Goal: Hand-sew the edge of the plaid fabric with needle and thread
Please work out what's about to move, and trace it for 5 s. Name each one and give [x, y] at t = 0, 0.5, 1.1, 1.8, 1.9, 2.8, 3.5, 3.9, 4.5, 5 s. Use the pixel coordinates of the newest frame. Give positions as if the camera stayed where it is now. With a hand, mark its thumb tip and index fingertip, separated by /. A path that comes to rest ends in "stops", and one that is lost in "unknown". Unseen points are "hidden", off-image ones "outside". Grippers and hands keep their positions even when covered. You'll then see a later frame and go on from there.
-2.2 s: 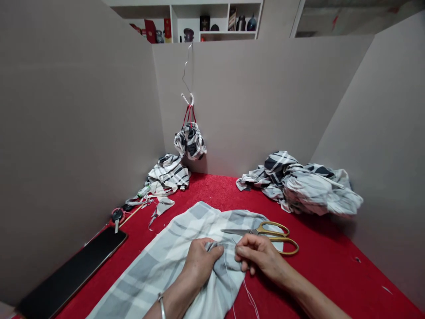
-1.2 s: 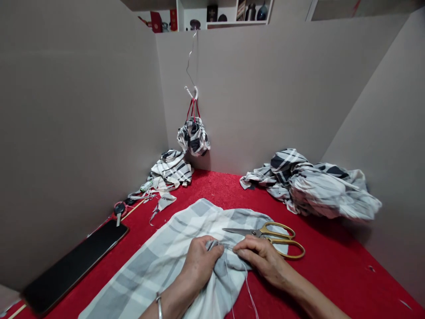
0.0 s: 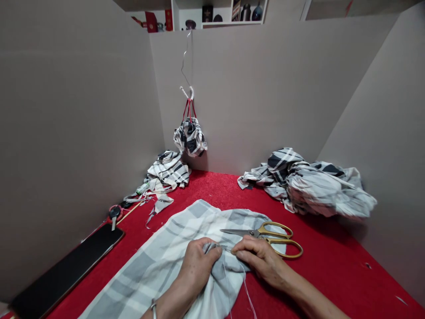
left hand: [222, 248]/[223, 252] [224, 251]/[225, 255] [226, 250]/[225, 253] [230, 251]/[229, 255] [231, 252]/[230, 256] [235, 250]/[231, 252] [230, 248]/[228, 251] [220, 250]/[222, 258] [228, 249]/[225, 248] [227, 247]/[226, 254]

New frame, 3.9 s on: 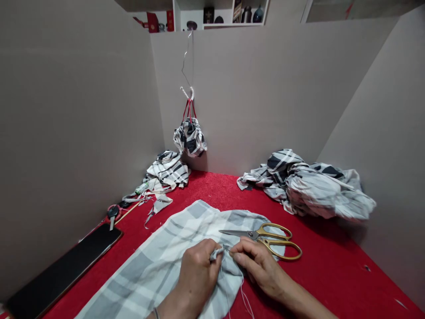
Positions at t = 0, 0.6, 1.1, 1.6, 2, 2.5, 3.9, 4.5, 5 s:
left hand: [218, 251]/[221, 259] [226, 250]/[223, 249] [225, 248]/[225, 255] [228, 249]/[229, 254] [230, 252]/[231, 255] [229, 251]/[231, 255] [232, 254]/[232, 259] [229, 248]/[226, 249] [229, 248]/[226, 248]

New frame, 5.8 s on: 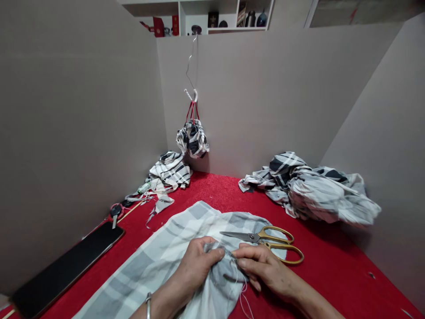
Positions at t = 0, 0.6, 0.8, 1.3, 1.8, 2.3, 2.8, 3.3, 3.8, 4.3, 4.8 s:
right hand: [237, 260]/[232, 268] [233, 258]/[231, 265] [235, 258]/[233, 267] [238, 261]/[229, 261] [240, 262]/[232, 262] [239, 258]/[233, 262] [239, 258]/[231, 261] [237, 257]/[230, 261] [235, 254]/[232, 262] [236, 257]/[227, 259] [238, 260]/[229, 262]

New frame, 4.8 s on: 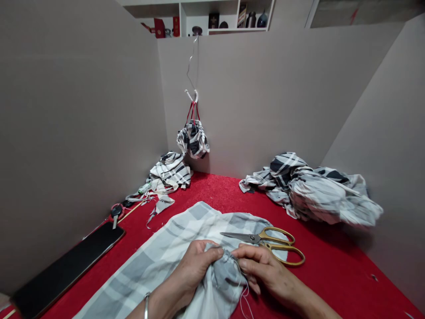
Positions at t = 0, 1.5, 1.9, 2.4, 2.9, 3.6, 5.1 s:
needle with white thread: [230, 253] [226, 262] [227, 268] [227, 266] [235, 255] [245, 239] hidden
left hand: [227, 251]/[224, 257] [235, 267]/[232, 271] [232, 274]/[232, 277] [231, 280]/[233, 285] [239, 286]/[236, 295] [235, 276]/[233, 279] [225, 264]/[226, 259]
right hand: [238, 261]/[230, 262] [233, 266]/[233, 277] [235, 282]/[231, 289] [233, 272]/[233, 288] [226, 293]/[225, 303] [247, 235]/[248, 244] unknown

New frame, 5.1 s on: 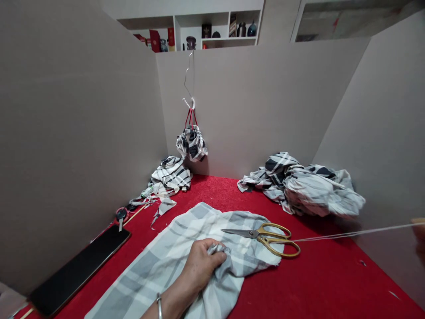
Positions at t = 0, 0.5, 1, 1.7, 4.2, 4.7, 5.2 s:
light grey plaid fabric: [182, 258] [182, 257] [182, 257] [180, 256] [195, 243] [194, 251] [199, 266]
needle with white thread: hidden hidden [277, 238] [253, 253] hidden [263, 226] hidden
gold-handled scissors: [260, 236] [260, 236] [260, 236] [260, 236] [260, 236] [244, 214] [248, 227]
left hand: [226, 256]/[227, 252] [224, 255]/[226, 250] [235, 261]/[232, 257] [226, 245]/[222, 249] [236, 249]/[234, 256] [256, 272]/[247, 277] unknown

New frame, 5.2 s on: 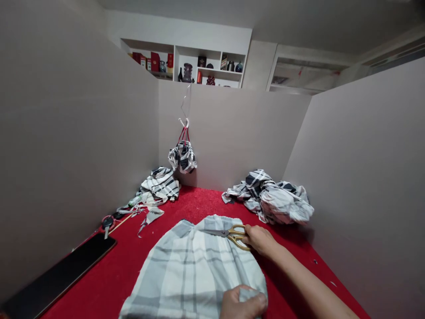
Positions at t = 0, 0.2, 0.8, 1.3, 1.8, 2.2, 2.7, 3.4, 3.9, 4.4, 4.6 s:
light grey plaid fabric: [187, 265] [189, 272] [192, 277] [179, 273] [179, 271] [170, 267] [182, 265] [185, 268] stops
needle with white thread: hidden hidden hidden hidden hidden [224, 276] [228, 272] [227, 275] [231, 276] [234, 259] [229, 268]
gold-handled scissors: [230, 235] [233, 239] [236, 254] [239, 252] stops
right hand: [245, 238]/[245, 234] [247, 249]/[250, 248] [248, 267]/[253, 269] unknown

